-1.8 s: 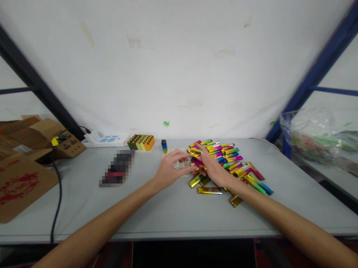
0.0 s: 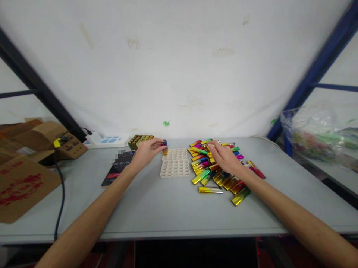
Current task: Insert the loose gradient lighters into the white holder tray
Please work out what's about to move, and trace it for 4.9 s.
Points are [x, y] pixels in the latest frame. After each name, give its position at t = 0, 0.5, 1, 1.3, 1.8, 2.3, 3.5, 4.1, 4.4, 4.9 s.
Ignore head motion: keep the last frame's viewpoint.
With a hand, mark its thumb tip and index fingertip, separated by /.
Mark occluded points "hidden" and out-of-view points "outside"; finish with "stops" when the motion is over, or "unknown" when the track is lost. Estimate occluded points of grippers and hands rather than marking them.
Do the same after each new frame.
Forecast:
blue-gold gradient lighter: hidden hidden hidden hidden hidden hidden [214, 151] [202, 159] [194, 157] [183, 152]
left hand: [167, 147]/[164, 143] [162, 142]/[160, 140] [168, 144]/[162, 144] [170, 147]/[165, 143] [166, 143]/[164, 141] [179, 154]/[180, 154] [183, 159]/[185, 161] [185, 159]/[185, 160] [188, 161]/[189, 155] [184, 156]/[183, 152]
right hand: [209, 146]/[206, 146] [209, 146]/[206, 147] [208, 147]/[206, 151] [209, 146]/[206, 148] [208, 157]/[205, 156] [204, 159]/[203, 156] [206, 151]/[213, 159] [202, 150]/[200, 153] [200, 156]/[197, 153] [201, 154]/[198, 149]

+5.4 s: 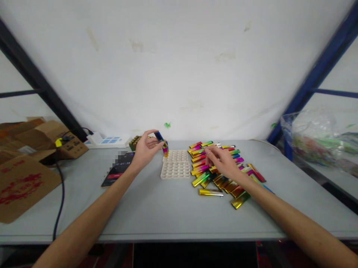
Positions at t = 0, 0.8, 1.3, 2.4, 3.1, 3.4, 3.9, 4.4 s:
blue-gold gradient lighter: [161, 139] [165, 151] stops
left hand: [165, 144]/[158, 134] [165, 151]/[166, 147] [166, 152]/[166, 147] [165, 154]/[164, 152] [168, 150]/[166, 148] stops
right hand: [206, 151]/[204, 156] [205, 155]/[204, 159] [206, 156]/[207, 162] [206, 156]/[208, 162] [216, 149]/[213, 147] [212, 155]/[207, 149] [219, 153]/[214, 152] [219, 152]/[215, 152]

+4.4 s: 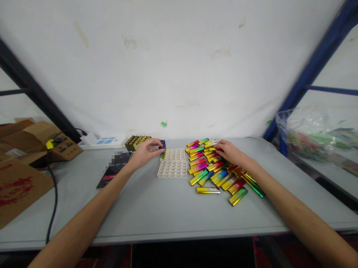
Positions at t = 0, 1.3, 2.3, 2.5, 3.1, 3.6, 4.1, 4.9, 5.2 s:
magenta-gold gradient lighter: hidden [213, 151] [199, 159] [195, 162] [175, 152] [159, 149] [162, 153] stops
left hand: [165, 150]/[161, 147] [173, 156]/[173, 159] [183, 162]/[179, 165] [189, 168]/[186, 165] [179, 155]/[177, 151] [162, 152]/[160, 145] [164, 155]/[162, 151] [164, 156]/[164, 150] [164, 156]/[165, 147]
right hand: [216, 150]/[213, 150] [210, 143]/[215, 156] [199, 152]/[197, 156] [198, 153]/[197, 156] [198, 156]/[194, 154] [201, 156]/[197, 156] [201, 158]/[199, 159] [208, 149]/[205, 149] [216, 148]/[212, 147]

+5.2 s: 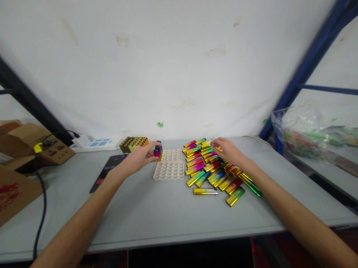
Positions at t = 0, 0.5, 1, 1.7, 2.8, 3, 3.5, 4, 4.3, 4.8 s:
red-gold gradient lighter: hidden hidden hidden [227, 145] [211, 141] [211, 143] [205, 153] [200, 158] [191, 164] [176, 158]
left hand: [161, 158]/[162, 148] [160, 159]/[161, 150] [159, 159]/[162, 154] [153, 143]/[153, 137] [167, 154]/[169, 153] [167, 155]/[170, 154] [169, 160]/[171, 159] [177, 165]/[176, 166] [188, 174]/[186, 166] [178, 160]/[181, 151]
right hand: [213, 148]/[210, 147] [219, 149]/[218, 149] [224, 147]/[221, 144] [222, 149]/[222, 148] [209, 142]/[207, 144] [206, 143]/[209, 151] [202, 152]/[210, 160] [194, 156]/[200, 163] [191, 164]/[192, 162] [194, 160]/[194, 160]

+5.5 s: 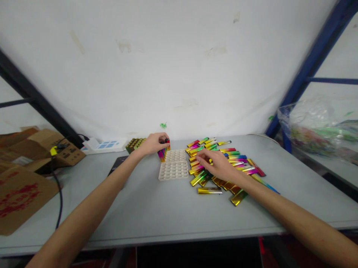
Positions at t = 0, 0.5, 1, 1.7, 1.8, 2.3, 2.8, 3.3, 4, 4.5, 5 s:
silver-gold gradient lighter: hidden hidden hidden hidden hidden hidden [215, 145] [209, 149] [209, 146] [208, 148] [193, 160]
left hand: [171, 144]/[169, 142] [170, 146]/[169, 143] [168, 147]/[167, 146] [171, 146]/[171, 146] [172, 143]/[171, 141] [163, 144]/[164, 145] [164, 148]/[167, 150] [175, 158]/[177, 157] [177, 160]/[180, 160] [180, 161]/[182, 160] [191, 167]/[191, 161]
right hand: [198, 159]/[197, 160] [199, 159]/[197, 160] [202, 157]/[199, 159] [217, 145]/[213, 143] [217, 147]/[212, 144] [215, 147]/[209, 142] [213, 147]/[211, 148] [209, 144]/[207, 146] [206, 144]/[216, 154] [203, 147]/[210, 156] [197, 158]/[189, 153]

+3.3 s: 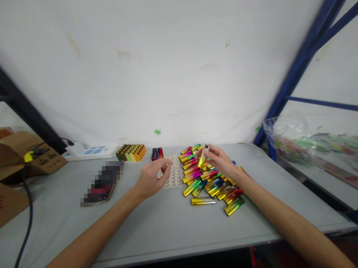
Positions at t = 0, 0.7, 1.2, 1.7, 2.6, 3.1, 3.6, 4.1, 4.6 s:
silver-gold gradient lighter: [203, 157] [203, 154] [202, 156] [187, 169] [164, 154] [160, 156] stops
left hand: [169, 166]/[172, 166] [171, 168]/[174, 168] [174, 169]/[176, 169] [185, 176]/[185, 169] [162, 154]/[161, 150] [161, 154]/[162, 150] [163, 154]/[164, 152] [162, 153]/[164, 151] [162, 159]/[165, 148]
right hand: [203, 152]/[201, 154] [200, 153]/[210, 162] [197, 156]/[204, 165] [191, 166]/[184, 161] [200, 155]/[193, 155] [196, 159]/[191, 158] [196, 160]/[191, 158] [208, 152]/[205, 149] [196, 151]/[193, 148]

